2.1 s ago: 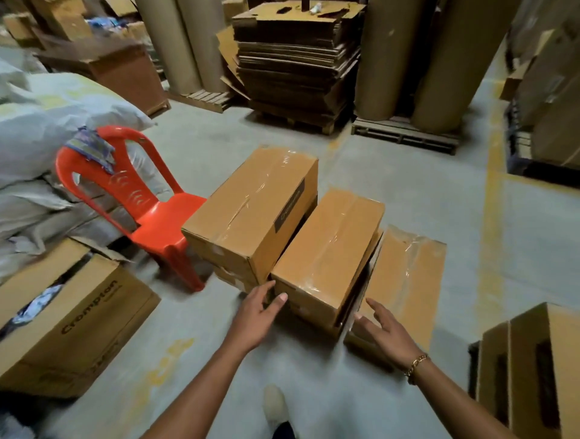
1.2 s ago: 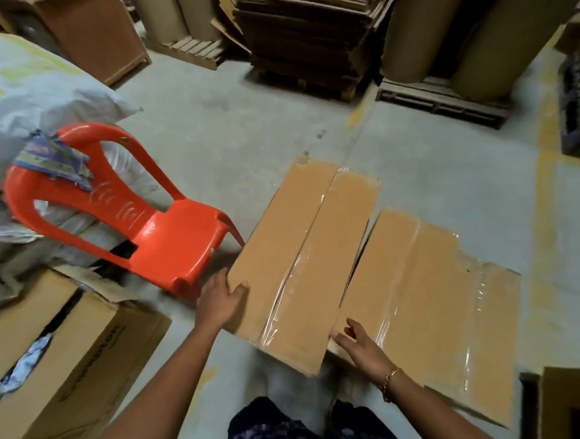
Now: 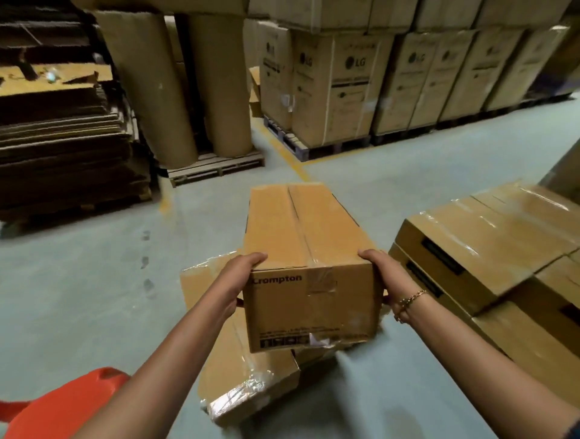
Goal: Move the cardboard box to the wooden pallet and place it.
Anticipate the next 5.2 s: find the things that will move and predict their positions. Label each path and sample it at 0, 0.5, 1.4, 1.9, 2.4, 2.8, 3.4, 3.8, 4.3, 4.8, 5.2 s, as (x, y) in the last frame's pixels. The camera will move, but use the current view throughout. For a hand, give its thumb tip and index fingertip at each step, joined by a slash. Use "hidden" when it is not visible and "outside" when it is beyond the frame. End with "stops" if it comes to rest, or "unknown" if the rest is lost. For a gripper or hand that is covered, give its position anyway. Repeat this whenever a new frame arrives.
taped brown Crompton cardboard box: (308, 262) (508, 335) outside outside outside outside outside outside outside outside outside
left hand: (265, 250)/(265, 262) (495, 308)/(475, 312) outside outside outside outside outside outside outside outside outside
right hand: (357, 248)/(358, 254) outside outside outside outside outside outside outside outside outside outside

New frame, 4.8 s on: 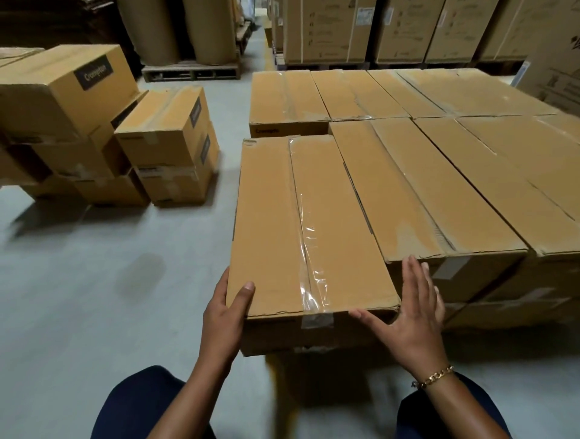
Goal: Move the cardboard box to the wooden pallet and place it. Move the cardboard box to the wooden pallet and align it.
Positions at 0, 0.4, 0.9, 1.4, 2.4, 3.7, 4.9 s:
taped brown Crompton cardboard box: (305, 235) (304, 225) (301, 218) (300, 211) (300, 207) (304, 218) (312, 224)
left hand: (247, 279)/(235, 262) (247, 264)/(238, 249) (249, 253)/(241, 242) (249, 249)/(245, 240) (250, 240)/(245, 233) (242, 239)/(226, 229) outside/(64, 2)
right hand: (356, 310)/(406, 255) (352, 289)/(390, 235) (345, 278)/(378, 226) (353, 276)/(382, 223) (349, 265)/(381, 229) (356, 249)/(381, 218) (197, 6)/(242, 34)

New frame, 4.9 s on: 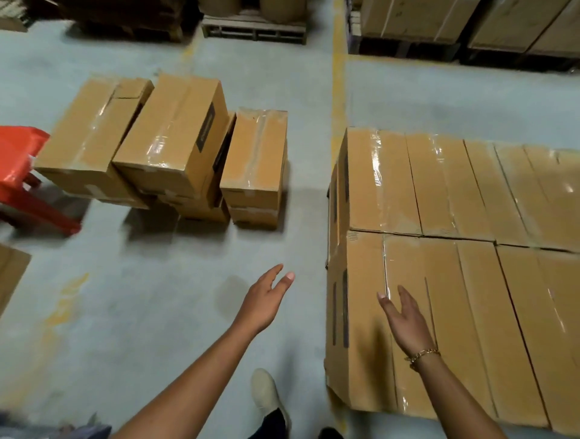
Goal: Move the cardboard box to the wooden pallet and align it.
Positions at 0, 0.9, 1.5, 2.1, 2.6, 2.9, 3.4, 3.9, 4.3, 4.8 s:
brown cardboard box with torn tape marks: (256, 156) (256, 156) (260, 156) (272, 154) (314, 95) (358, 92) (455, 215) outside outside outside
left hand: (291, 272)/(283, 261) (215, 136)/(213, 143) (228, 158)/(220, 166) (240, 142)/(235, 148) (254, 50)/(250, 68) (278, 25)/(285, 53) (374, 127)/(377, 148) (552, 372)/(523, 351) outside outside
right hand: (381, 294)/(399, 284) (286, 152)/(299, 156) (270, 163)/(282, 172) (278, 151)/(285, 157) (298, 80)/(318, 102) (326, 85)/(345, 99) (407, 245)/(447, 267) outside outside outside

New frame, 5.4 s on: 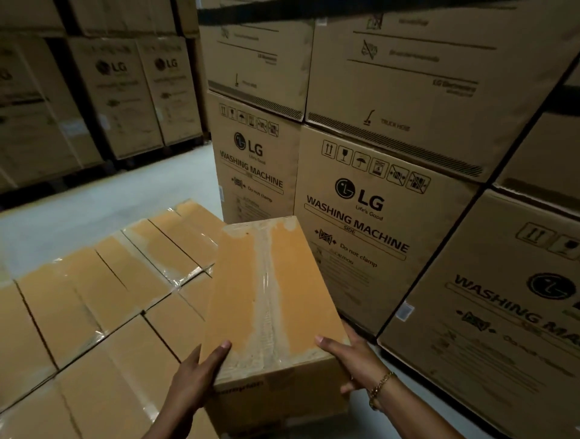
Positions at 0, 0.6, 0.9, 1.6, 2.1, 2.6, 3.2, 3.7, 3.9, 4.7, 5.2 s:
brown cardboard box with torn tape marks: (272, 317) (258, 238) (250, 225) (211, 193) (200, 198) (201, 205) (198, 208) (199, 209) stops
left hand: (230, 333)/(199, 339) (234, 247)/(209, 265) (245, 229)/(225, 251) (211, 209)/(199, 218) (199, 216)/(191, 223) (185, 227)/(186, 237) (195, 251)/(201, 245) (194, 250)/(203, 248) (185, 232)/(192, 236) (193, 217)/(181, 225) (193, 185)/(172, 191)
right hand: (317, 333)/(331, 318) (290, 238)/(299, 234) (284, 224)/(288, 219) (246, 198)/(245, 194) (230, 202)/(230, 200) (241, 198)/(237, 212) (244, 223)/(240, 226) (245, 220)/(241, 225) (239, 198)/(233, 210) (231, 201)/(235, 197) (226, 179)/(226, 173)

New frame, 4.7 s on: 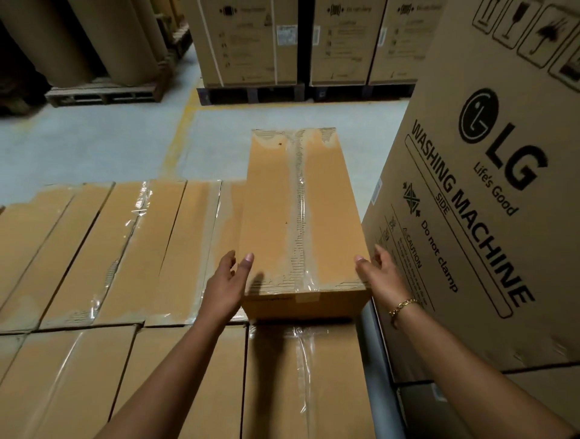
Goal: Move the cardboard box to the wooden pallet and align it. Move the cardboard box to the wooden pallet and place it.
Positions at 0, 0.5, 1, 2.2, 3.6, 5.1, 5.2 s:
left hand: (250, 253)/(233, 247) (56, 298)/(77, 239) unknown
right hand: (355, 254)/(374, 242) (299, 286)/(344, 232) unknown

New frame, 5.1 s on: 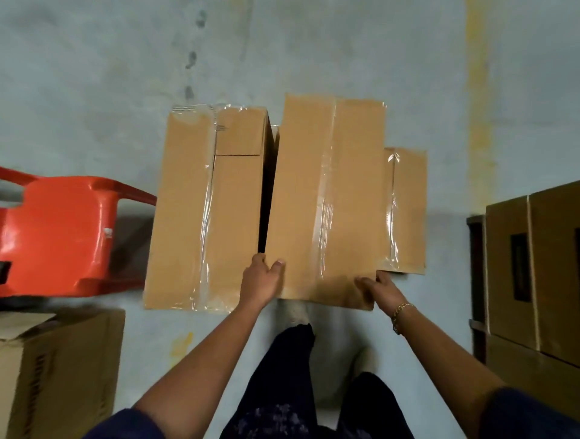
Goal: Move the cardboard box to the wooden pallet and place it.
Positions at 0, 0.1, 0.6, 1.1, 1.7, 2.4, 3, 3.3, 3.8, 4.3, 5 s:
taped brown Crompton cardboard box: (326, 201) (327, 201) (339, 187) (341, 188) outside hidden hidden hidden outside outside outside
left hand: (281, 259)/(264, 256) (282, 257)/(262, 255) (288, 222)/(269, 213) (296, 206)/(263, 206) outside/(562, 248) unknown
right hand: (357, 279)/(363, 279) (356, 275)/(360, 275) (392, 234)/(414, 230) (394, 218)/(407, 223) outside unknown

